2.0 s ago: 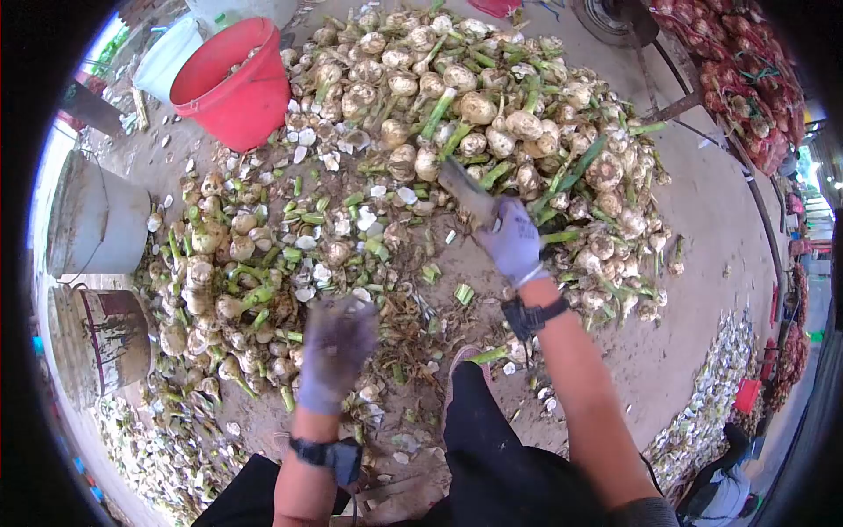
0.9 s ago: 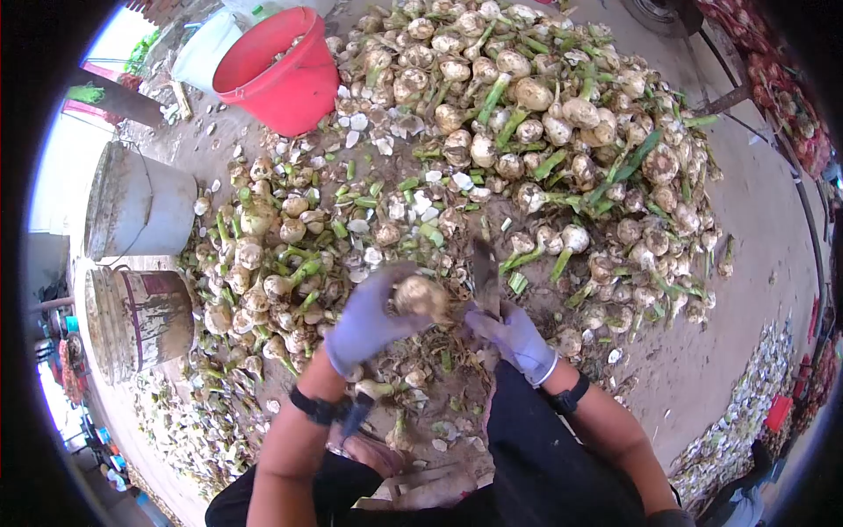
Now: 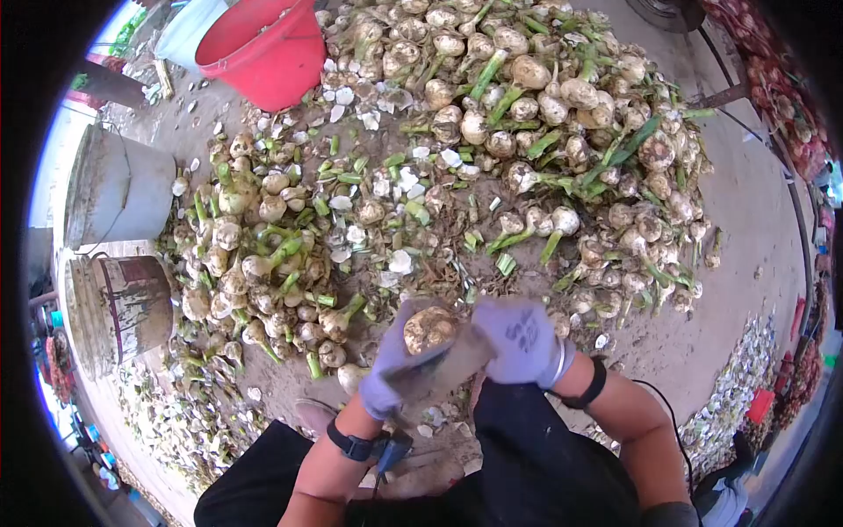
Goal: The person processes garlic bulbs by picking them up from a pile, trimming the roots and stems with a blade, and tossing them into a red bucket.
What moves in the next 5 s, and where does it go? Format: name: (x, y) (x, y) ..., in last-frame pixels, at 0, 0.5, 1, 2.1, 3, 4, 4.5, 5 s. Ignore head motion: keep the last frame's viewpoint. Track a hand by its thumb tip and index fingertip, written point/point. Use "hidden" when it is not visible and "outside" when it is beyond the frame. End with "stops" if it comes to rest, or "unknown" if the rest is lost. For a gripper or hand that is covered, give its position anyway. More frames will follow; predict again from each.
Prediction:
cleaver knife: (437, 366) (495, 279) (491, 200) (514, 192) (487, 270) (457, 360) (425, 361) (507, 300)
garlic bulb: (429, 329) (362, 284) hidden hidden hidden hidden hidden hidden
garlic bulb: (511, 224) (511, 224) hidden (262, 269) hidden hidden hidden hidden
garlic bulb: (539, 220) (539, 220) hidden hidden (430, 329) hidden hidden hidden
garlic bulb: (565, 220) (565, 220) (565, 220) (565, 220) (565, 220) (435, 282) (426, 319) (405, 297)
left hand: (455, 356)/(440, 306) (387, 307)/(377, 276) (295, 270)/(306, 258) (288, 278)/(324, 261) (444, 347)/(436, 296) (441, 289)/(454, 294) (420, 315)/(434, 299) (436, 317)/(422, 285)
right hand: (485, 357)/(478, 325) (485, 293)/(498, 291) (500, 236)/(521, 230) (531, 224)/(549, 207) (497, 293)/(510, 278) (459, 353)/(460, 326) (475, 361)/(475, 320) (496, 313)/(505, 303)

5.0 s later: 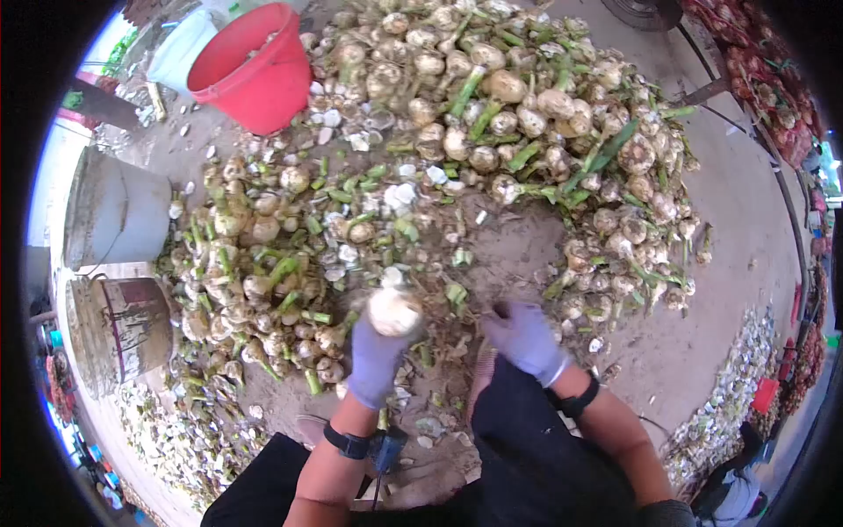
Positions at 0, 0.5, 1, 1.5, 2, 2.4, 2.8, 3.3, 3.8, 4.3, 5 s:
cleaver knife: (495, 310) (557, 303) (439, 347) (435, 362) (446, 294) (478, 189) (488, 213) (434, 318) (471, 294) (471, 330) (489, 287)
garlic bulb: (547, 327) (546, 326) (440, 312) (428, 329) (361, 288) (367, 311) (372, 328) stops
garlic bulb: (504, 190) (504, 190) (504, 190) (504, 190) (504, 190) (487, 206) (469, 221) (421, 288) (416, 344) (439, 350) (318, 228)
left hand: (426, 329)/(411, 299) (431, 317)/(426, 290) (452, 333)/(433, 293) (447, 374)/(428, 313) (399, 284)/(377, 254) (340, 282)/(340, 259) (432, 283)/(420, 261) (450, 318)/(421, 268) (445, 374)/(419, 317) (432, 340)/(433, 311) (479, 329)/(469, 295)
right hand: (484, 323)/(493, 313) (538, 332)/(556, 334) (480, 348)/(484, 318) (479, 345)/(484, 323) (452, 322)/(459, 316) (506, 217)/(519, 205) (477, 243)/(494, 233) (466, 322)/(473, 287) (488, 313)/(490, 299) (484, 336)/(490, 325) (503, 314)/(516, 289)

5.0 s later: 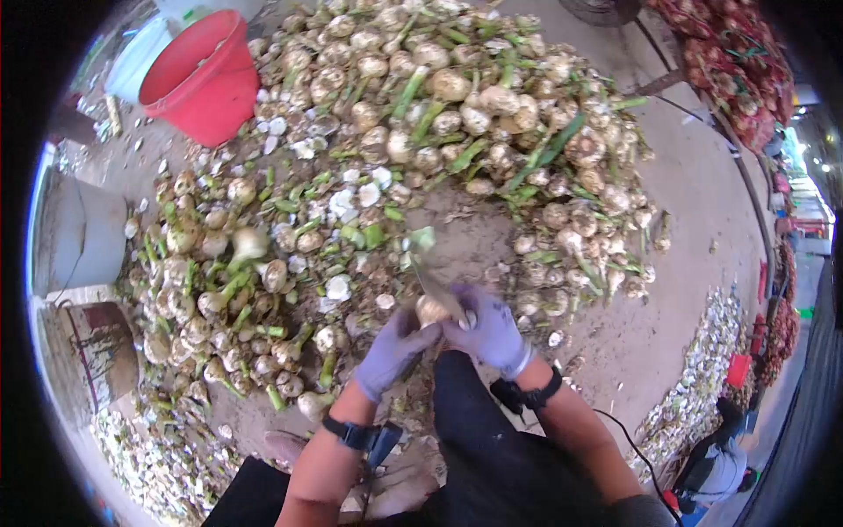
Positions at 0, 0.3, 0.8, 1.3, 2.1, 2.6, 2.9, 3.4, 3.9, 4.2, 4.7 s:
cleaver knife: (437, 290) (402, 357) (453, 289) (437, 187) (408, 224) (388, 275) (414, 258) (407, 256) (373, 377) (391, 325) (440, 252)
garlic bulb: (435, 310) (399, 319) (362, 309) hidden hidden hidden hidden hidden hidden hidden hidden
garlic bulb: hidden hidden hidden hidden hidden (344, 254) (334, 235) (374, 257) (364, 338) (363, 356) (223, 317)
left hand: (430, 334)/(418, 299) (424, 351)/(399, 294) (389, 326)/(354, 288) (272, 314)/(292, 295) (396, 312)/(370, 275) (366, 306)/(370, 292) (360, 286)/(359, 252) (349, 268)/(353, 242) (392, 364)/(365, 315) (384, 371)/(368, 331) (220, 321)/(233, 306)
right hand: (453, 317)/(465, 291) (447, 353)/(449, 325) (447, 327)/(453, 325) (468, 205)/(478, 186) (411, 256)/(422, 246) (388, 316)/(392, 314) (410, 273)/(414, 265) (416, 284)/(426, 280) (424, 361)/(414, 331) (428, 331)/(424, 308) (447, 272)/(463, 261)

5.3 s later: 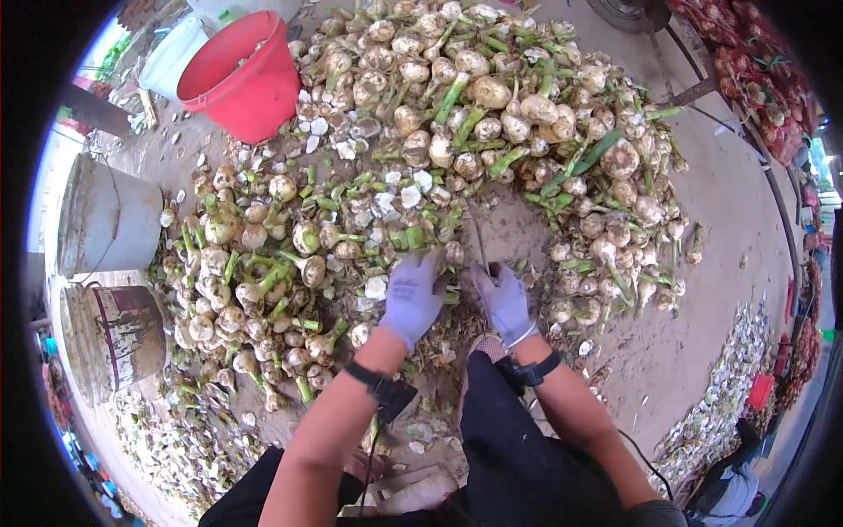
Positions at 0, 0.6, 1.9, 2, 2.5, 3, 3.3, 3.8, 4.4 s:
cleaver knife: (479, 244) (438, 344) (472, 333) (442, 353) (491, 294) (467, 247) (469, 311) (502, 298) (493, 205)
small garlic bulb: (454, 253) (436, 308) hidden hidden hidden hidden hidden hidden hidden
garlic bulb: hidden hidden (451, 307) (442, 314) (411, 315) (293, 253) stops
small garlic bulb: hidden hidden (508, 238) (508, 238) (508, 238) (487, 250) (443, 308) (427, 321) hidden
left hand: (435, 283)/(438, 250) (444, 318)/(445, 294) (475, 338)/(455, 287) (470, 346)/(440, 291) (438, 335)/(411, 294) (371, 299)/(389, 293) (452, 345)/(450, 311) (438, 339)/(419, 298) (361, 291)/(376, 282)
right hand: (475, 270)/(483, 268) (480, 347)/(482, 314) (490, 350)/(494, 319) (488, 354)/(490, 319) (484, 320)/(493, 318) (481, 264)/(495, 247) (482, 342)/(484, 309) (492, 319)/(499, 308) (492, 244)/(507, 237)

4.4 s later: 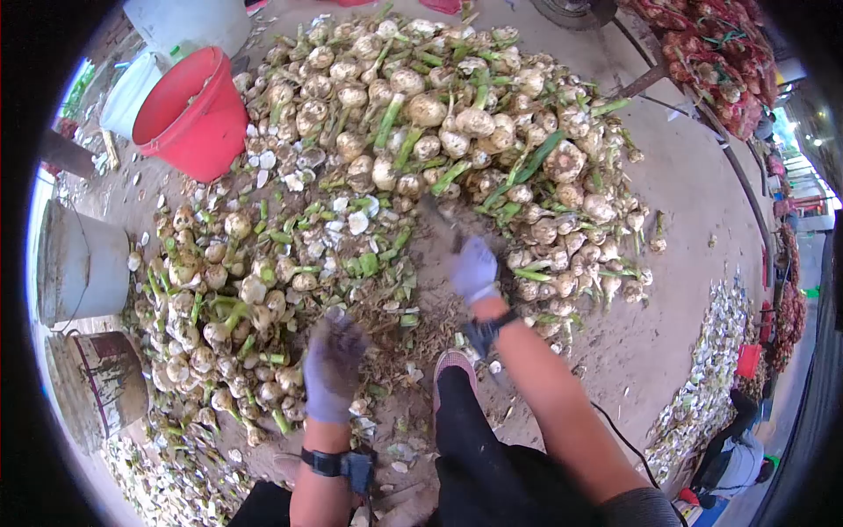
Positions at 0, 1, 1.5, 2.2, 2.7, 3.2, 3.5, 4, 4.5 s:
cleaver knife: (441, 221) (454, 262) (447, 250) (418, 317) (431, 324) (394, 341) (466, 233) (374, 230) (401, 228)
garlic bulb: hidden (421, 321) (381, 331) (381, 359) (319, 348) (312, 350) (214, 333) hidden hidden
left hand: (316, 323)/(330, 313) (201, 203)/(214, 191) (407, 362)/(380, 303) (405, 383)/(373, 335) (345, 345)/(340, 330) (324, 345)/(321, 332) (231, 345)/(245, 329) (330, 304)/(352, 297) (329, 306)/(352, 296)
right hand: (444, 261)/(459, 252) (427, 325)/(427, 303) (400, 333)/(401, 310) (447, 335)/(450, 313) (424, 351)/(429, 351) (413, 352)/(423, 342) (477, 264)/(495, 249) (403, 254)/(413, 229) (378, 277)/(391, 257)

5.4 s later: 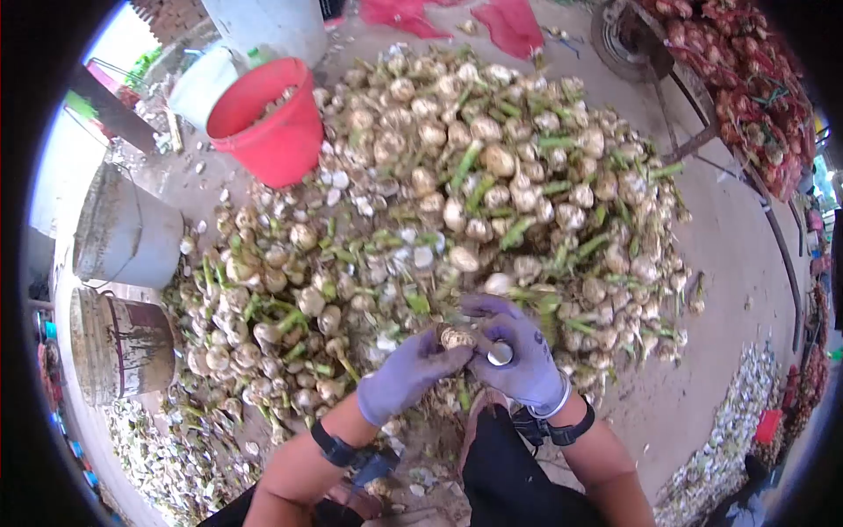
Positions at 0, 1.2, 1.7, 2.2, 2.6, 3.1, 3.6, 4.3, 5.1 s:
cleaver knife: (495, 340) (430, 376) (465, 340) (443, 400) (461, 360) (477, 335) (426, 418) (461, 345) (403, 448)
garlic bulb: hidden (471, 344) (427, 370) (422, 396) (390, 356) (312, 387) stops
garlic bulb: hidden (516, 307) (516, 307) (516, 307) (516, 307) (482, 314) (426, 377) (383, 344) (283, 382)
garlic bulb: (464, 258) (464, 258) (464, 258) (464, 258) (464, 258) (464, 258) (464, 258) (464, 258) (417, 354)
left hand: (458, 345)/(467, 326) (384, 372)/(370, 354) (447, 389)/(429, 357) (435, 432)/(428, 382) (421, 364)/(408, 349) (419, 356)/(424, 344) (428, 381)/(431, 360) (403, 358)/(393, 334) (411, 353)/(420, 340)
right hand: (477, 354)/(490, 339) (443, 395)/(456, 388) (449, 382)/(455, 363) (477, 398)/(478, 378) (458, 389)/(465, 388) (473, 360)/(489, 344) (475, 413)/(472, 383) (465, 375)/(472, 378) (430, 417)/(413, 395)

